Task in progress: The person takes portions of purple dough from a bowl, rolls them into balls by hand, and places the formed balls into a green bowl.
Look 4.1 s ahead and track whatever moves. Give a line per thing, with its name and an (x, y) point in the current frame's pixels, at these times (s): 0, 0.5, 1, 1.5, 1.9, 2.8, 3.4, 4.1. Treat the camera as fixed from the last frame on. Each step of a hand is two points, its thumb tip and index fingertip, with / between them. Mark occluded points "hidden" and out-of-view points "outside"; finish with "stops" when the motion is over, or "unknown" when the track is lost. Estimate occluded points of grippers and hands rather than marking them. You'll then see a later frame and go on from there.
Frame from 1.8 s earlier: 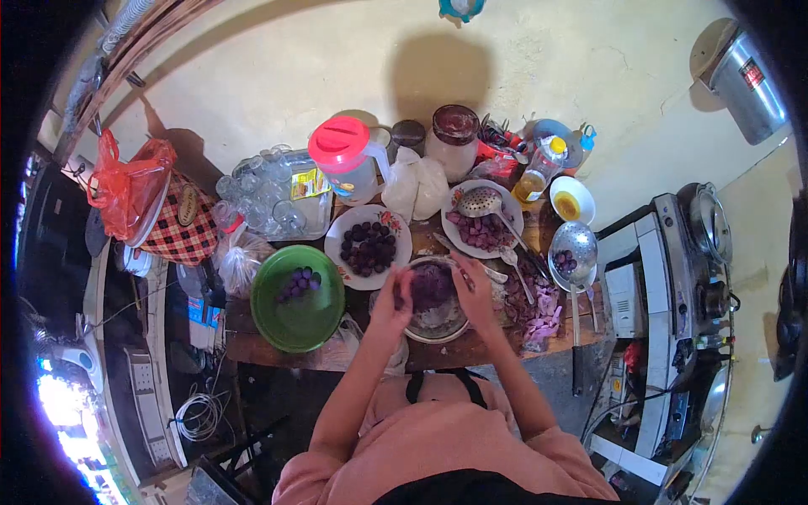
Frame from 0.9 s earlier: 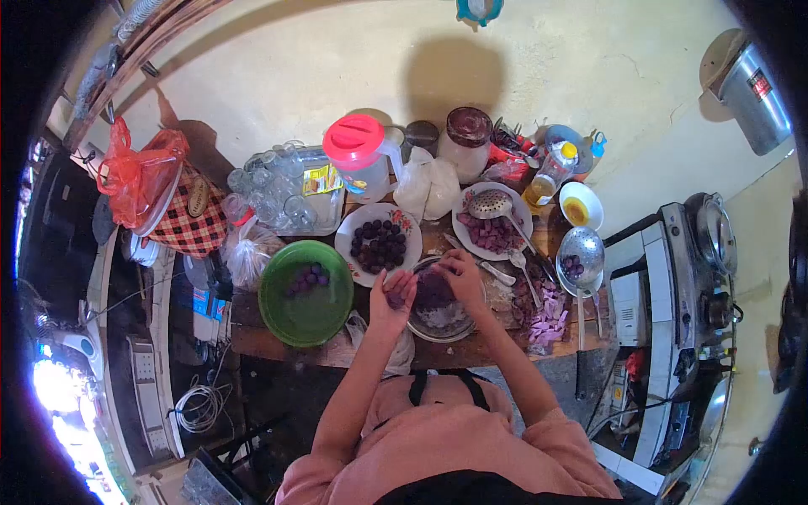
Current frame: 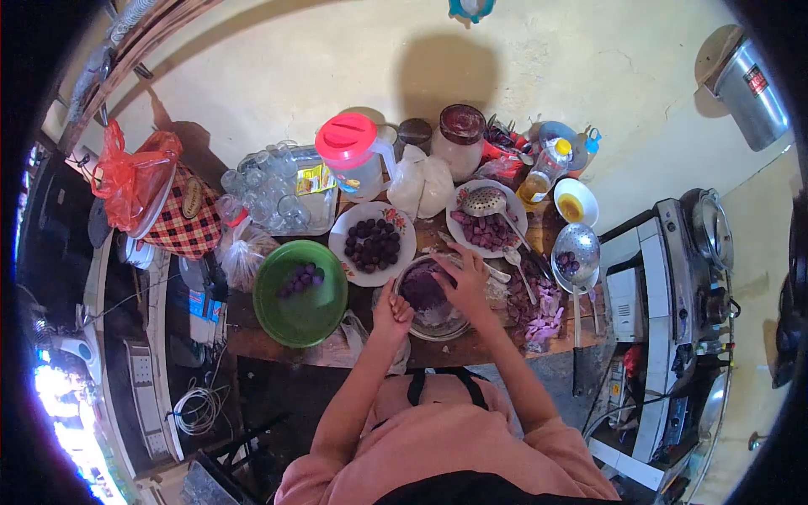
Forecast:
small purple dough ball: hidden hidden (386, 298) (385, 299) (402, 295) (428, 296) hidden hidden
left hand: (387, 279)/(388, 303) (374, 277)/(375, 304) (374, 277)/(380, 292) (370, 280)/(383, 284) (389, 269)/(414, 268) (426, 265)/(434, 255) (409, 258)/(441, 243) (406, 265)/(441, 247)
right hand: (434, 280)/(434, 258) (421, 279)/(424, 272) (422, 280)/(424, 268) (421, 270)/(427, 261) (413, 306)/(411, 290) (459, 266)/(458, 243) (407, 304)/(414, 260) (409, 282)/(409, 244)

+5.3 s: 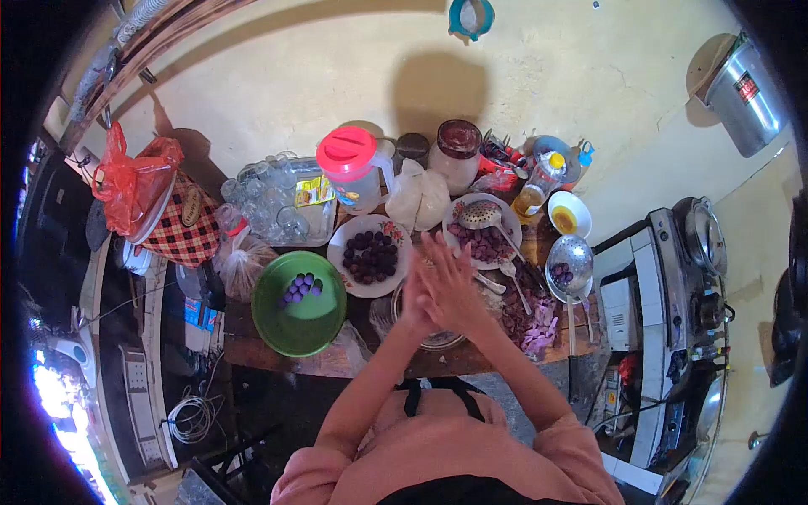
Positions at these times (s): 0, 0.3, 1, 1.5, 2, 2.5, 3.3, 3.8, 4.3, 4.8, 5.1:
left hand: (406, 258)/(454, 245) (421, 260)/(458, 251) (414, 276)/(449, 260) (426, 286)/(461, 274) (412, 292)/(453, 268) (414, 280)/(457, 270) (426, 273)/(465, 262) (428, 277)/(458, 254) (428, 278)/(473, 277) (404, 279)/(452, 267) (424, 282)/(470, 278)
right hand: (412, 298)/(413, 250) (427, 271)/(453, 250) (395, 304)/(381, 262) (404, 293)/(408, 248) (411, 300)/(413, 258) (418, 287)/(418, 264) (389, 327)/(382, 277) (421, 282)/(420, 237) (460, 254)/(475, 220) (392, 348)/(384, 306) (450, 263)/(468, 227)

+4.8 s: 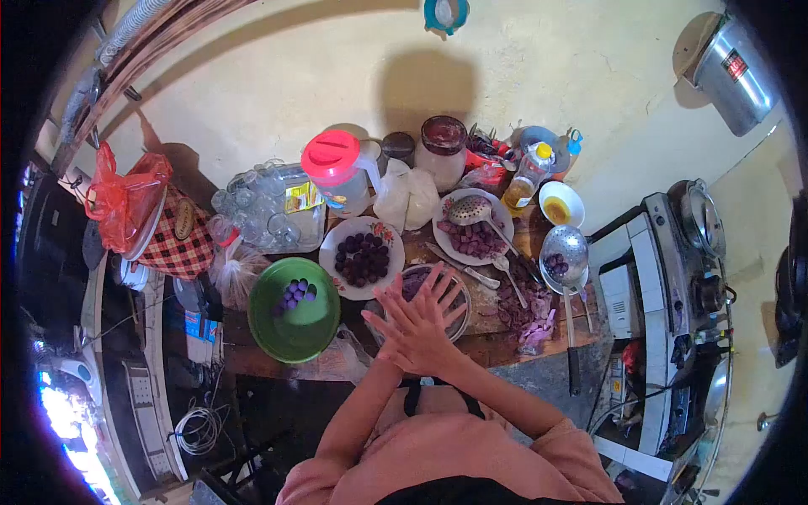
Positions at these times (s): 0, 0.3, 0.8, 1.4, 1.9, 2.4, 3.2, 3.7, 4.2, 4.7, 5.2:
large lump of purple dough: (415, 284) (415, 284) (415, 284) (415, 284) (415, 284) (415, 284) (415, 284) (415, 284) (415, 284) (399, 295) (404, 277)
small purple dough ball: hidden hidden hidden hidden hidden hidden hidden (301, 329) (304, 306) stops
left hand: (392, 280)/(441, 266) (412, 282)/(459, 276) (417, 286)/(459, 280) (413, 286)/(460, 284) (394, 278)/(439, 267) (407, 275)/(457, 265) (415, 288)/(445, 276) (291, 315)/(296, 317) (281, 326)/(283, 324) (281, 327)/(279, 325) (388, 276)/(409, 268)
right hand: (382, 351)/(371, 309) (437, 262)/(453, 224) (437, 268)/(445, 235) (439, 267)/(445, 233) (398, 341)/(386, 296) (389, 327)/(387, 271) (400, 293)/(399, 248) (440, 278)/(441, 277) (402, 298)/(405, 274) (415, 281)/(411, 269) (413, 281)/(414, 256)

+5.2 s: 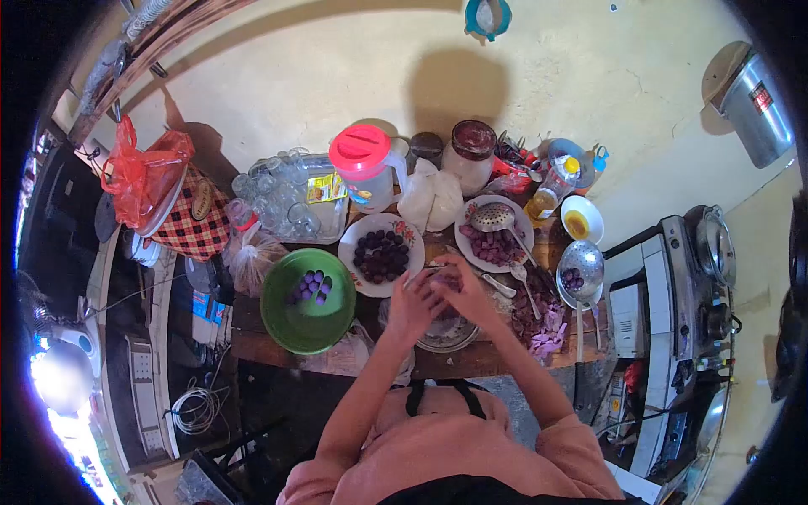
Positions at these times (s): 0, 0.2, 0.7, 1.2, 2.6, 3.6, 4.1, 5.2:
large lump of purple dough: (443, 284) (451, 294) (455, 301) (459, 306) (448, 302) stops
left hand: (410, 276)/(430, 270) (431, 264)/(456, 270) (445, 266)/(468, 275) (433, 264)/(453, 273) (408, 250)/(417, 282) (393, 256)/(391, 286) (393, 263)/(404, 266) (410, 268)/(405, 291)
right hand: (435, 284)/(438, 259) (434, 306)/(446, 270) (441, 310)/(442, 294) (489, 279)/(467, 271) (464, 279)/(473, 260) (440, 292)/(448, 268) (446, 283)/(451, 263) (438, 288)/(436, 267)

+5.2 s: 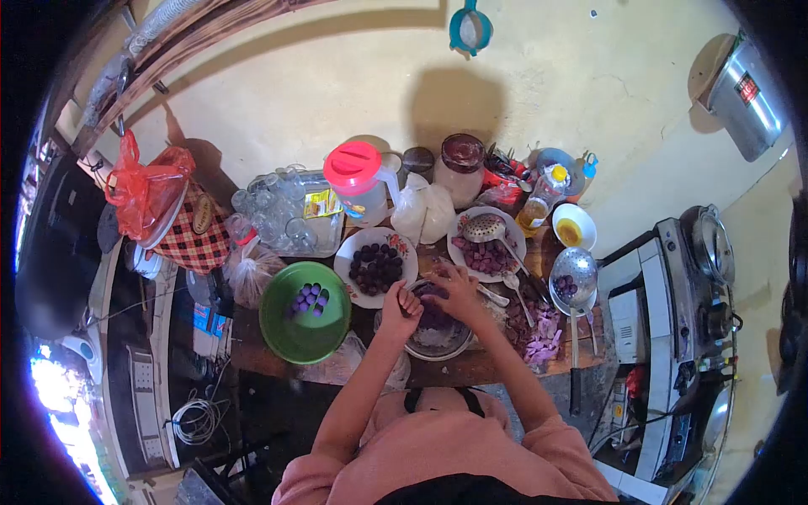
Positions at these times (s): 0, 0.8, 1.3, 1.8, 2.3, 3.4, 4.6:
small purple dough ball: hidden (399, 305) (425, 302) (427, 306) hidden hidden (445, 319)
left hand: (402, 279)/(398, 301) (389, 280)/(404, 276) (420, 277)/(427, 285) (425, 271)/(429, 283) (417, 295)/(446, 270) (406, 296)/(440, 270) (421, 275)/(463, 267)
right hand: (430, 298)/(428, 277) (430, 286)/(431, 278) (437, 307)/(432, 287) (477, 287)/(466, 275) (432, 293)/(438, 259) (412, 324)/(410, 287) (483, 276)/(461, 240)

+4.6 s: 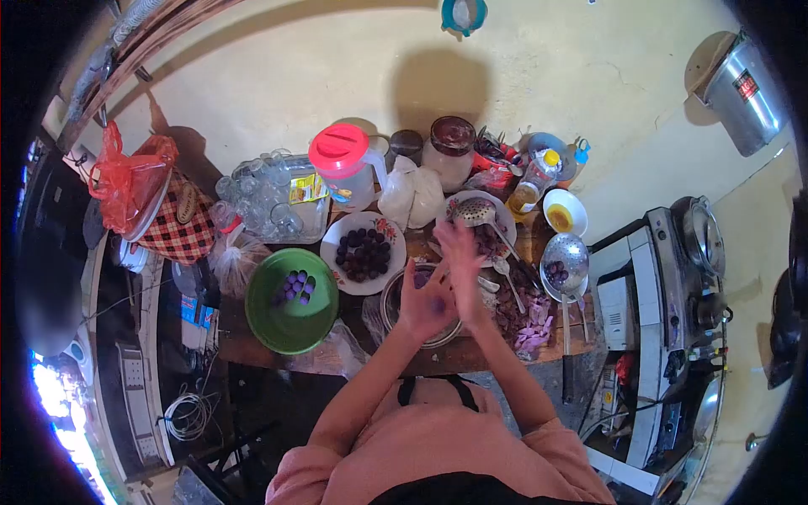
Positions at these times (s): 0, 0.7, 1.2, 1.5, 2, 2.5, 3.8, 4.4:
left hand: (410, 260)/(454, 252) (401, 277)/(439, 260) (411, 273)/(453, 260) (413, 273)/(458, 263) (400, 272)/(445, 258) (396, 278)/(436, 245) (414, 269)/(449, 251) (416, 269)/(457, 257)
right hand: (475, 262)/(452, 224) (381, 320)/(368, 279) (422, 284)/(420, 246) (419, 289)/(414, 252) (393, 314)/(383, 272) (403, 292)/(404, 256) (404, 278)/(404, 234) (411, 280)/(412, 238)

